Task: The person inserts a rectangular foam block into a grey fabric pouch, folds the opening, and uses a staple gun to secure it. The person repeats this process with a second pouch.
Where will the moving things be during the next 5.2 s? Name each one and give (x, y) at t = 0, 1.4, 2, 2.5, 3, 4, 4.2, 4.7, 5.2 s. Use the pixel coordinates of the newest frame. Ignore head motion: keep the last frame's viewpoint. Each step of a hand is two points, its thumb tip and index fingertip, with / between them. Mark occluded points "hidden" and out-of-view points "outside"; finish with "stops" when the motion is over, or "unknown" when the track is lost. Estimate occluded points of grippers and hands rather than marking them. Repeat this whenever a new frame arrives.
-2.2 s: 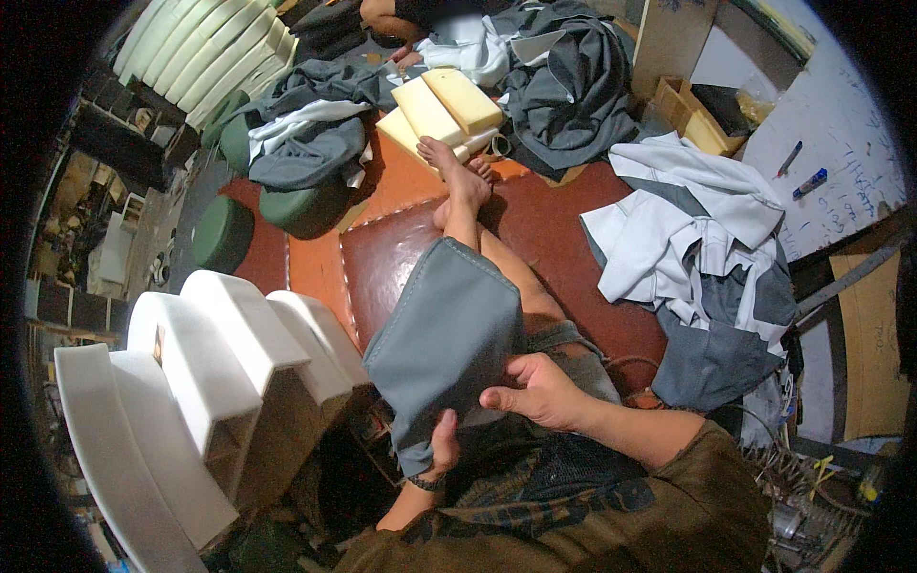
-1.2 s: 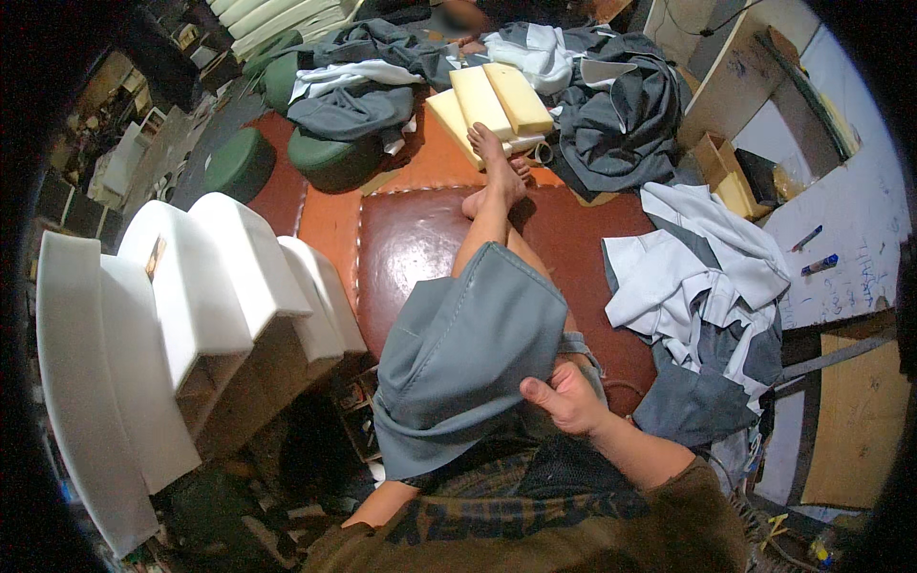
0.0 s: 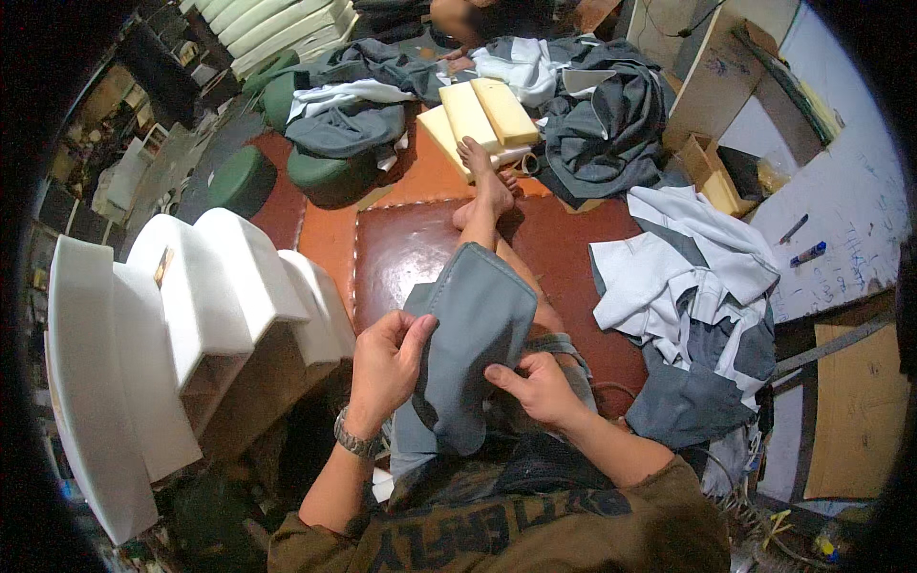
grey fabric pouch: (467, 344) (466, 322) (467, 298) (468, 305) (474, 306) (458, 328) (456, 334) (450, 349) (450, 355)
left hand: (430, 319)/(420, 339) (487, 225)/(442, 254) (491, 217)/(441, 218) (424, 255)/(402, 271) (448, 329)/(418, 274) (438, 447)/(451, 406) (437, 452)/(450, 412) (433, 463)/(446, 427) (432, 467)/(444, 438)
right hand: (485, 368)/(480, 377) (487, 331)/(487, 363) (498, 307)/(505, 344) (501, 307)/(499, 338) (499, 325)/(497, 354) (500, 368)/(484, 367) (495, 375)/(484, 377) (479, 391)/(477, 395) (495, 382)/(513, 384)

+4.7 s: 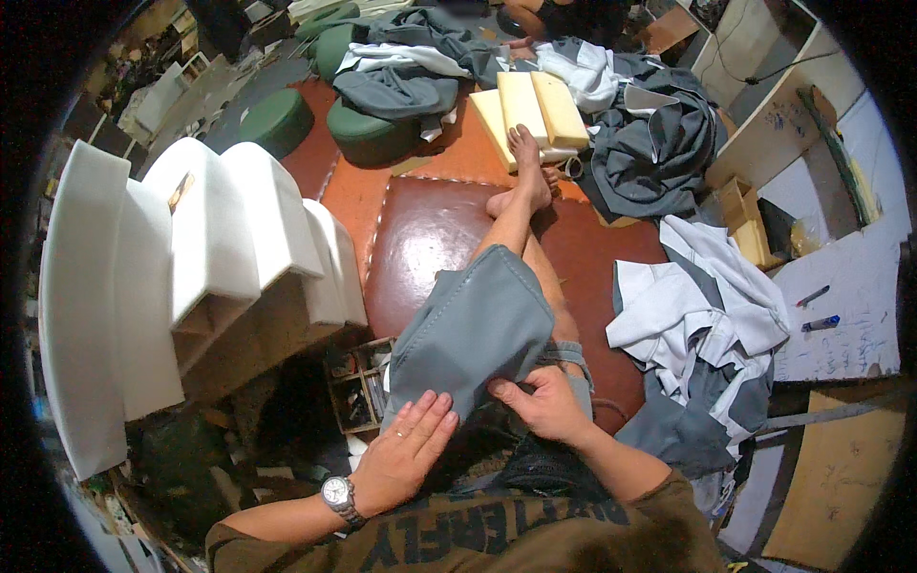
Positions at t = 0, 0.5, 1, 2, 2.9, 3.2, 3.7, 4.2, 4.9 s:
grey fabric pouch: (470, 337) (469, 343) (454, 321) (507, 253) (513, 363) (510, 334) (509, 329) (497, 348) (493, 408)
foam-padded wooden block: hidden hidden (486, 374) (503, 376) (479, 444) (497, 435) (509, 426) (513, 426) hidden
left hand: (427, 450)/(449, 415) (423, 453)/(443, 426) (398, 427)/(421, 400) (512, 303)/(489, 292) (504, 403)/(456, 330) (532, 394)/(522, 348) (495, 339)/(499, 317) (516, 393)/(516, 338) (475, 434)/(489, 376)
right hand: (491, 386)/(487, 389) (512, 381)/(527, 386) (498, 332)/(530, 301) (522, 309)/(587, 262) (618, 274)/(621, 309) (614, 383)/(665, 325) (563, 384)/(585, 347) (555, 413)/(575, 379) (516, 506)/(522, 505)

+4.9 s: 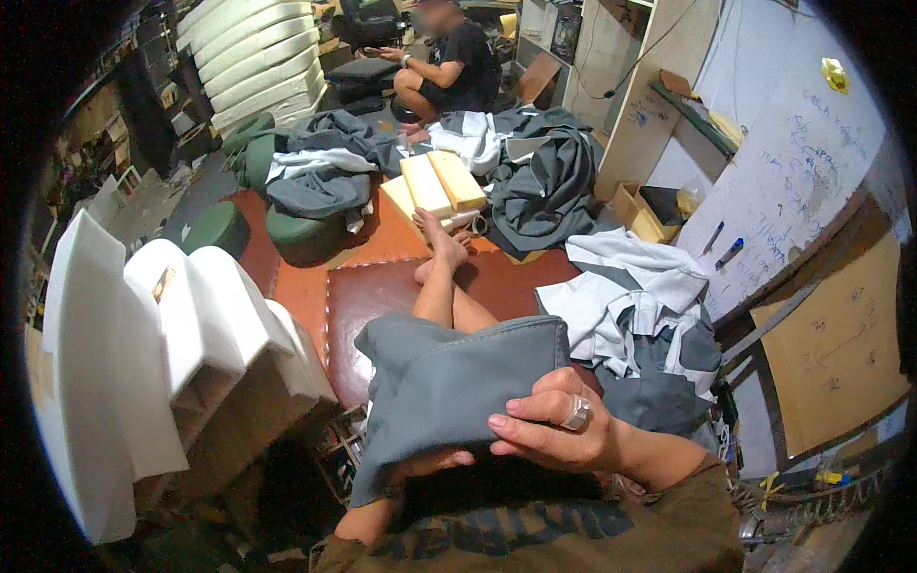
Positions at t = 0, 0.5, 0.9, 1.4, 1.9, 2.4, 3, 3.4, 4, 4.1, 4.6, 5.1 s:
grey fabric pouch: (456, 384) (450, 366) (448, 360) (436, 360) (424, 374) (423, 370) (458, 388) (456, 388) (409, 348) (419, 326) (447, 339) (458, 357)
foam-padded wooden block: hidden hidden hidden (467, 429) (458, 446) hidden hidden hidden hidden hidden hidden hidden
left hand: (451, 420)/(449, 381) (385, 421)/(410, 378) (399, 424)/(407, 379) (414, 406)/(416, 366) (410, 411)/(419, 359) (452, 410)/(457, 387) (453, 445)/(460, 430) (444, 445)/(454, 435) (442, 370)/(448, 350) (450, 349)/(454, 331) (483, 381)/(477, 363) (476, 401)/(460, 377)
right hand: (499, 446)/(497, 423) (493, 428)/(485, 403) (499, 411)/(489, 384) (498, 389)/(475, 365) (483, 415)/(457, 355) (477, 415)/(448, 367) (467, 321)/(470, 322) (405, 361)/(434, 349) (397, 278)/(396, 245) (491, 265)/(498, 243) (546, 291)/(532, 283) (503, 271)/(494, 279)

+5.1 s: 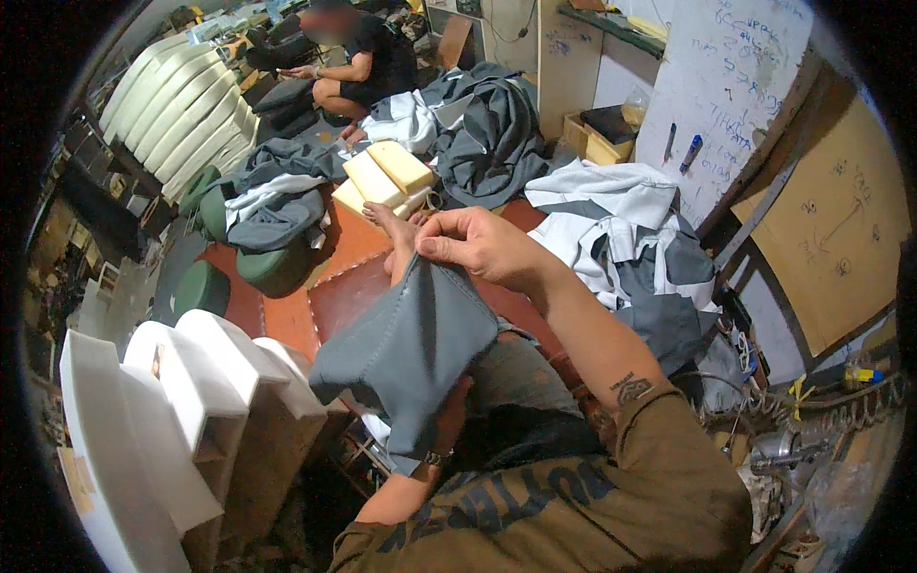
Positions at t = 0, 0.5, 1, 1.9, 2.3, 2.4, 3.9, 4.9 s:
grey fabric pouch: (415, 341) (405, 340) (391, 264) (392, 267) (388, 269) (372, 272) (386, 371) (394, 390)
left hand: (456, 377)/(435, 357) (441, 376)/(440, 361) (345, 270)/(377, 281) (365, 282)/(390, 303) (384, 283)/(382, 278) (387, 282)/(387, 277) (339, 461)/(337, 405) (379, 291)/(386, 271)
right hand: (418, 248)/(416, 258) (399, 258)/(401, 257) (411, 213)/(402, 200) (397, 202)/(399, 206) (415, 202)/(418, 187) (400, 244)/(396, 223) (490, 378)/(460, 379) (498, 373)/(462, 377)

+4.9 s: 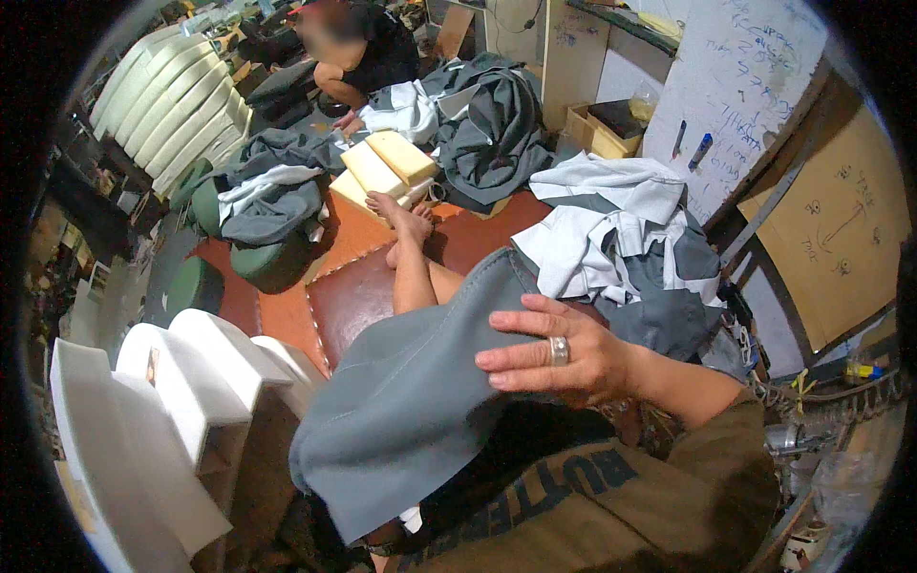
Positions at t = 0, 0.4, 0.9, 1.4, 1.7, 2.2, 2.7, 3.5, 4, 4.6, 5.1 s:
grey fabric pouch: (418, 394) (430, 345) (402, 328) (376, 316) (391, 306) (367, 363) (361, 368) (366, 362) (377, 357) (476, 394) (469, 438)
foam-padded wooden block: hidden hidden (465, 388) (450, 363) (408, 369) hidden hidden hidden hidden hidden hidden
left hand: (395, 287)/(401, 265) (432, 570)/(458, 540) (492, 476)/(491, 450) (414, 313)/(399, 306) (332, 316)/(349, 302) (272, 391)/(292, 334) (265, 402)/(290, 340) (268, 407)/(294, 355) (299, 385)/(314, 356) (381, 381)/(388, 363) (369, 419)/(375, 409)
right hand: (532, 374)/(498, 380) (504, 331)/(455, 332) (459, 331)/(408, 334) (421, 300)/(387, 289) (393, 249)/(375, 208) (281, 287)/(309, 287) (228, 289)/(276, 289) (328, 270)/(353, 291) (374, 265)/(380, 282) (393, 329)/(408, 322) (355, 340)/(383, 383)

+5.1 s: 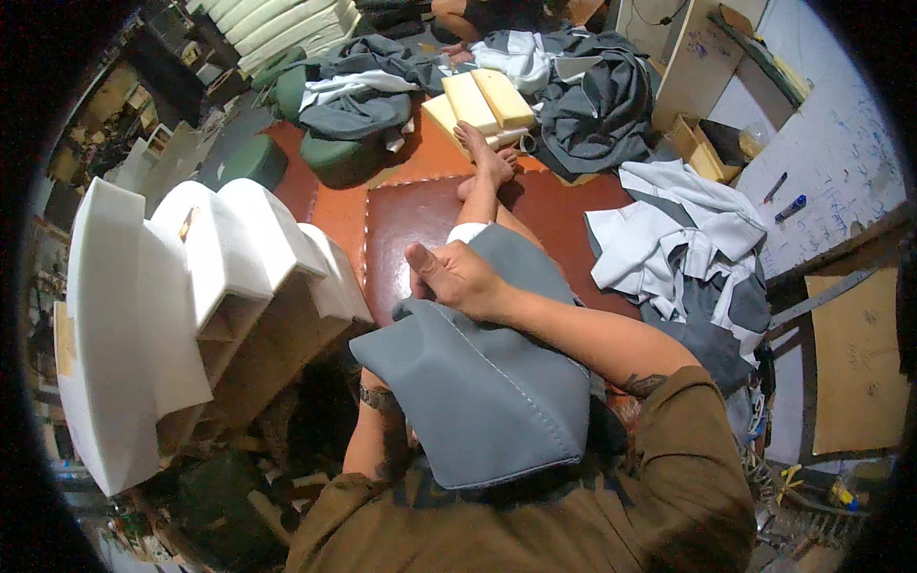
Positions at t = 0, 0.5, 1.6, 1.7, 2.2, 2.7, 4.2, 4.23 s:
grey fabric pouch: (480, 387) (485, 346) (495, 282) (496, 280) (489, 260) (489, 234) (466, 217) (466, 216)
left hand: (388, 335)/(397, 327) (411, 327)/(417, 319) (504, 326)/(505, 317) (505, 320)/(505, 313) (498, 301)/(515, 298) (492, 296)/(477, 266) (458, 238)/(439, 231) (457, 239)/(439, 235)
right hand: (410, 247)/(420, 301) (430, 87)/(435, 166) (583, 221)/(565, 223) (580, 217)/(565, 224) (576, 178)/(561, 186) (543, 149)/(536, 167) (510, 136)/(510, 150) (509, 135)/(509, 149)

